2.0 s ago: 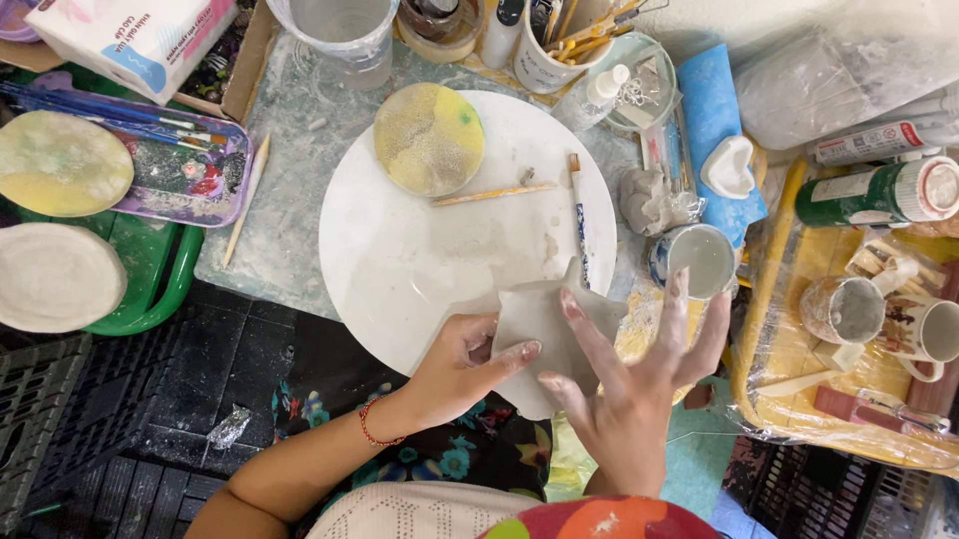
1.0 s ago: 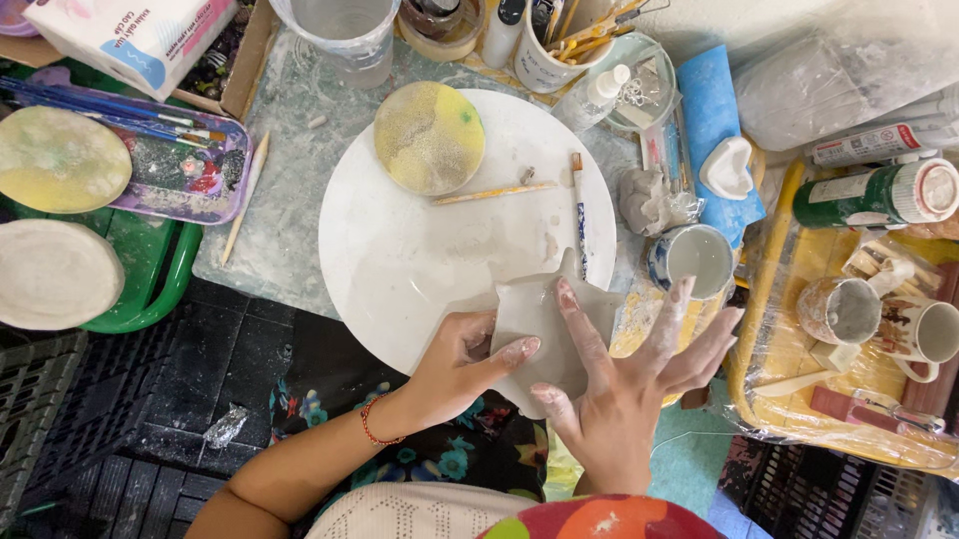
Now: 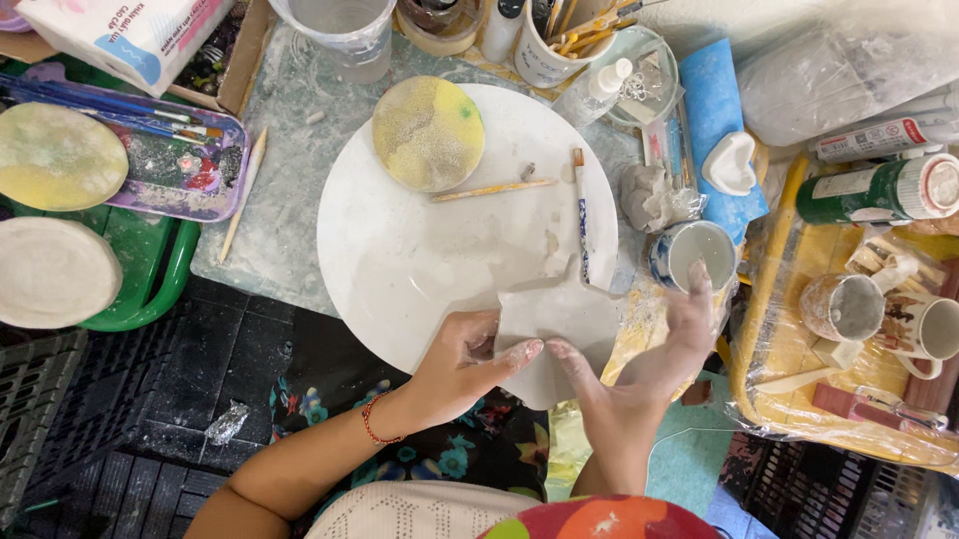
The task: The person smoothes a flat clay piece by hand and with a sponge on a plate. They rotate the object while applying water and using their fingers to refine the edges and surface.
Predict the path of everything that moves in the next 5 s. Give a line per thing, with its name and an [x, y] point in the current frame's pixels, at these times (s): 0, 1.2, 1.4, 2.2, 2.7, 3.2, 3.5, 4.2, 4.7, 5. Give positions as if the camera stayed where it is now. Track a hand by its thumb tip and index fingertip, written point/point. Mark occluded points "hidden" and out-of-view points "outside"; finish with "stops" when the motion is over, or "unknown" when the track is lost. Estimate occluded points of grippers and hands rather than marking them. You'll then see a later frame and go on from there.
flat gray clay dish: [557, 335] [559, 334] [560, 334] [551, 328] [569, 341] [569, 341] [569, 343] [571, 339] [579, 348] [605, 345]
left hand: [532, 353]/[539, 349] [534, 347]/[541, 345] [532, 350]/[541, 345] [527, 340]/[540, 330] [538, 360]/[537, 364] [540, 360]/[538, 362] [541, 361]/[527, 367] [547, 363]/[544, 357] [552, 380]/[537, 376] [541, 398]/[572, 347]
right hand: [547, 342]/[686, 289] [605, 363]/[616, 379] [591, 377]/[594, 372] [553, 427]/[573, 343] [561, 362]/[662, 245] [566, 365]/[680, 246] [567, 366]/[683, 246] [724, 302]/[741, 274] [589, 347]/[600, 309] [643, 333]/[625, 303]

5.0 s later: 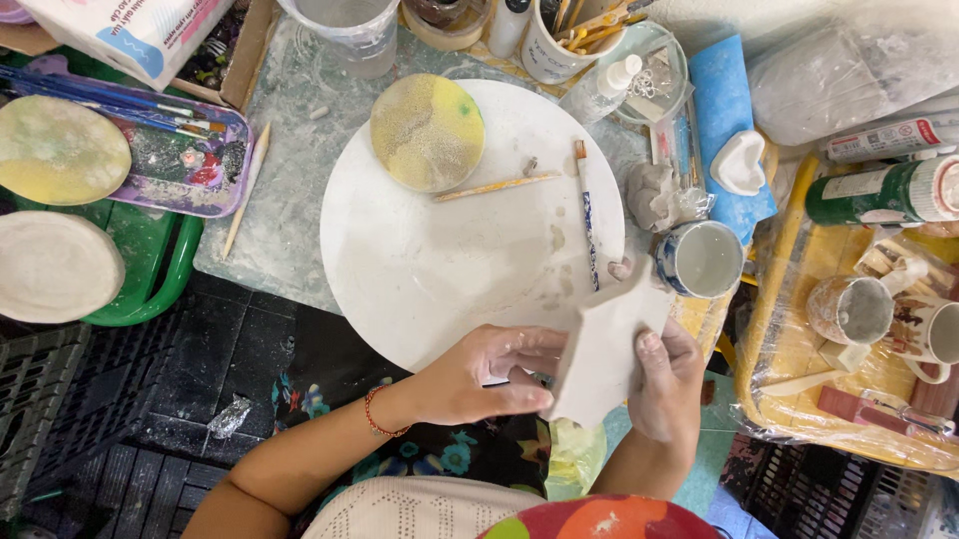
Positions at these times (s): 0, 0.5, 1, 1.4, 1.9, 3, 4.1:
flat gray clay dish: [608, 344] [644, 395] [619, 420] [586, 396] [590, 401] [573, 335] [578, 335]
left hand: [543, 397]/[575, 346] [542, 382]/[569, 312] [573, 423]/[609, 336] [571, 383]/[566, 366] [574, 389]/[570, 368] [549, 368]/[555, 307] [512, 302]/[562, 308]
right hand: [646, 333]/[628, 302] [685, 369]/[638, 343] [590, 354]/[563, 392] [571, 351]/[532, 382] [577, 353]/[521, 375] [711, 338]/[665, 297] [552, 470]/[555, 400]

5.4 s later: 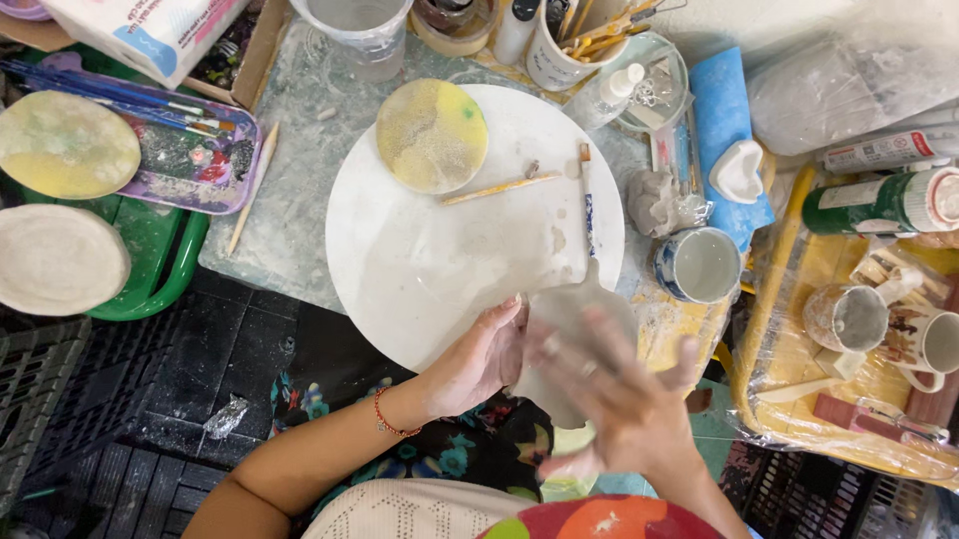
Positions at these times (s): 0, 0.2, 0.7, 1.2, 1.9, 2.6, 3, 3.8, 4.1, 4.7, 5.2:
flat gray clay dish: [578, 344] [571, 346] [575, 344] [571, 348] [556, 315] [559, 339] [560, 339] [590, 347] [576, 342] [525, 342] [471, 339]
left hand: [512, 297]/[563, 320] [543, 340]/[560, 318] [553, 354]/[563, 309] [555, 363]/[562, 316] [537, 351]/[535, 295] [569, 405]/[602, 386] [573, 392]/[604, 376] [545, 387]/[549, 302] [522, 348]/[523, 309] [415, 278]/[509, 287] [375, 272]/[487, 267]
right hand: [523, 465]/[542, 341] [557, 416]/[594, 315] [671, 355]/[671, 341] [697, 319]/[689, 331] [645, 439]/[708, 400] [595, 428]/[611, 355] [616, 380]/[610, 354] [644, 352]/[637, 323] [633, 358]/[625, 332] [609, 386]/[596, 314] [544, 316]/[558, 249]

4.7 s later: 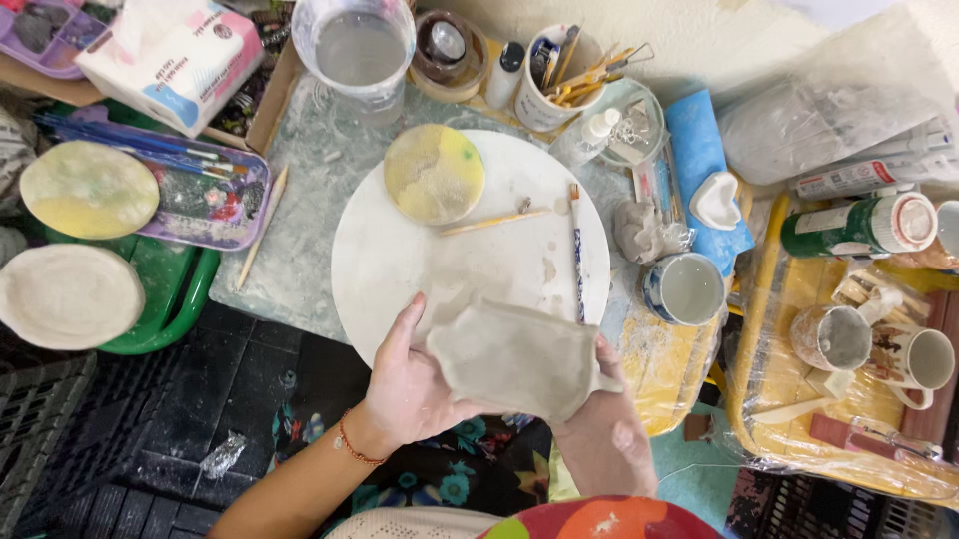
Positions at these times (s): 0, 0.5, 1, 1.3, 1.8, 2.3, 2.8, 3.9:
flat gray clay dish: [518, 359] [469, 356] [466, 339] [462, 337] [468, 346] [473, 367] [499, 351] [489, 333]
round yellow sponge: [435, 174] [435, 174] [443, 175] [439, 174] [577, 248] [533, 334] [527, 352] [772, 452]
left hand: [415, 301]/[503, 307] [378, 295]/[481, 288] [382, 295]/[459, 275] [384, 294]/[467, 272] [396, 303]/[480, 285] [434, 306]/[506, 295] [437, 304]/[510, 289] [422, 302]/[484, 280]
right hand: [599, 399]/[586, 333] [536, 334]/[548, 273] [398, 186]/[441, 77] [388, 191]/[421, 105] [546, 256]/[557, 189] [479, 382]/[479, 347] [470, 391]/[460, 349] [845, 483]/[775, 387]

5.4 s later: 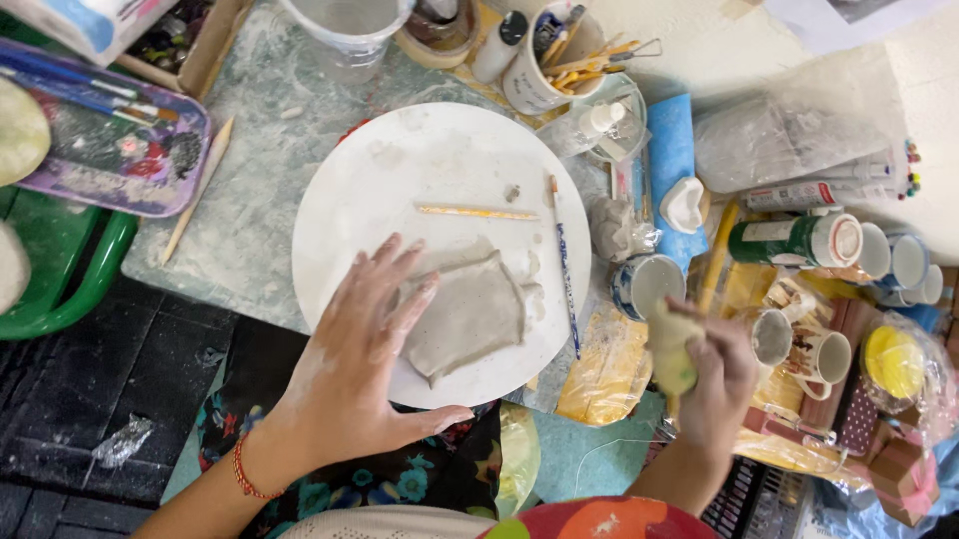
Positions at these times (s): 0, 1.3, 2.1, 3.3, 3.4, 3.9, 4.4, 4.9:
round yellow sponge: [674, 347] [491, 320] [460, 362] [464, 383] [462, 380] [488, 374] [526, 372] [504, 390]
left hand: [466, 410]/[436, 277] [446, 394]/[438, 277] [449, 395]/[429, 276] [438, 396]/[440, 280] [437, 399]/[440, 279] [443, 405]/[441, 277] [445, 406]/[446, 281] [453, 405]/[448, 280]
right hand: [697, 341]/[689, 325] [481, 338]/[488, 319] [455, 378]/[462, 355] [470, 435]/[446, 388] [467, 431]/[442, 391] [489, 428]/[462, 385] [537, 408]/[508, 376] [508, 437]/[493, 406]

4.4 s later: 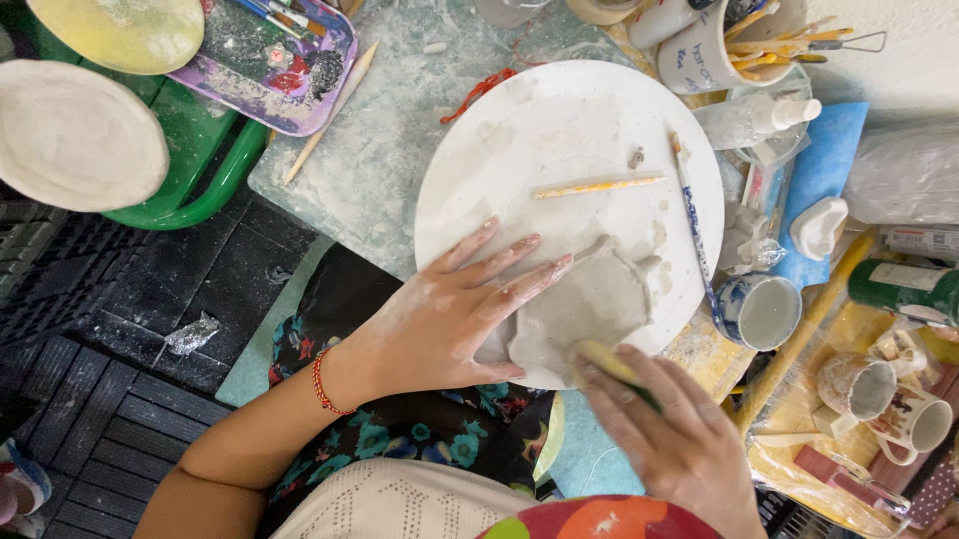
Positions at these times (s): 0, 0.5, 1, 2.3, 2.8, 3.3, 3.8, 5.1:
round yellow sponge: [614, 373] [580, 384] [583, 395] [575, 391] [585, 385] [650, 361] [645, 360] [633, 405]
left hand: [527, 391]/[562, 261] [537, 393]/[569, 261] [529, 382]/[568, 262] [531, 377]/[573, 259] [532, 375]/[573, 263] [528, 372]/[572, 268] [511, 381]/[570, 246] [558, 361]/[634, 248]
right hand: [617, 413]/[595, 373] [575, 433]/[568, 399] [582, 434]/[569, 412] [556, 425]/[564, 411] [564, 410]/[574, 402] [617, 370]/[632, 366] [618, 382]/[635, 381] [607, 417]/[621, 416]

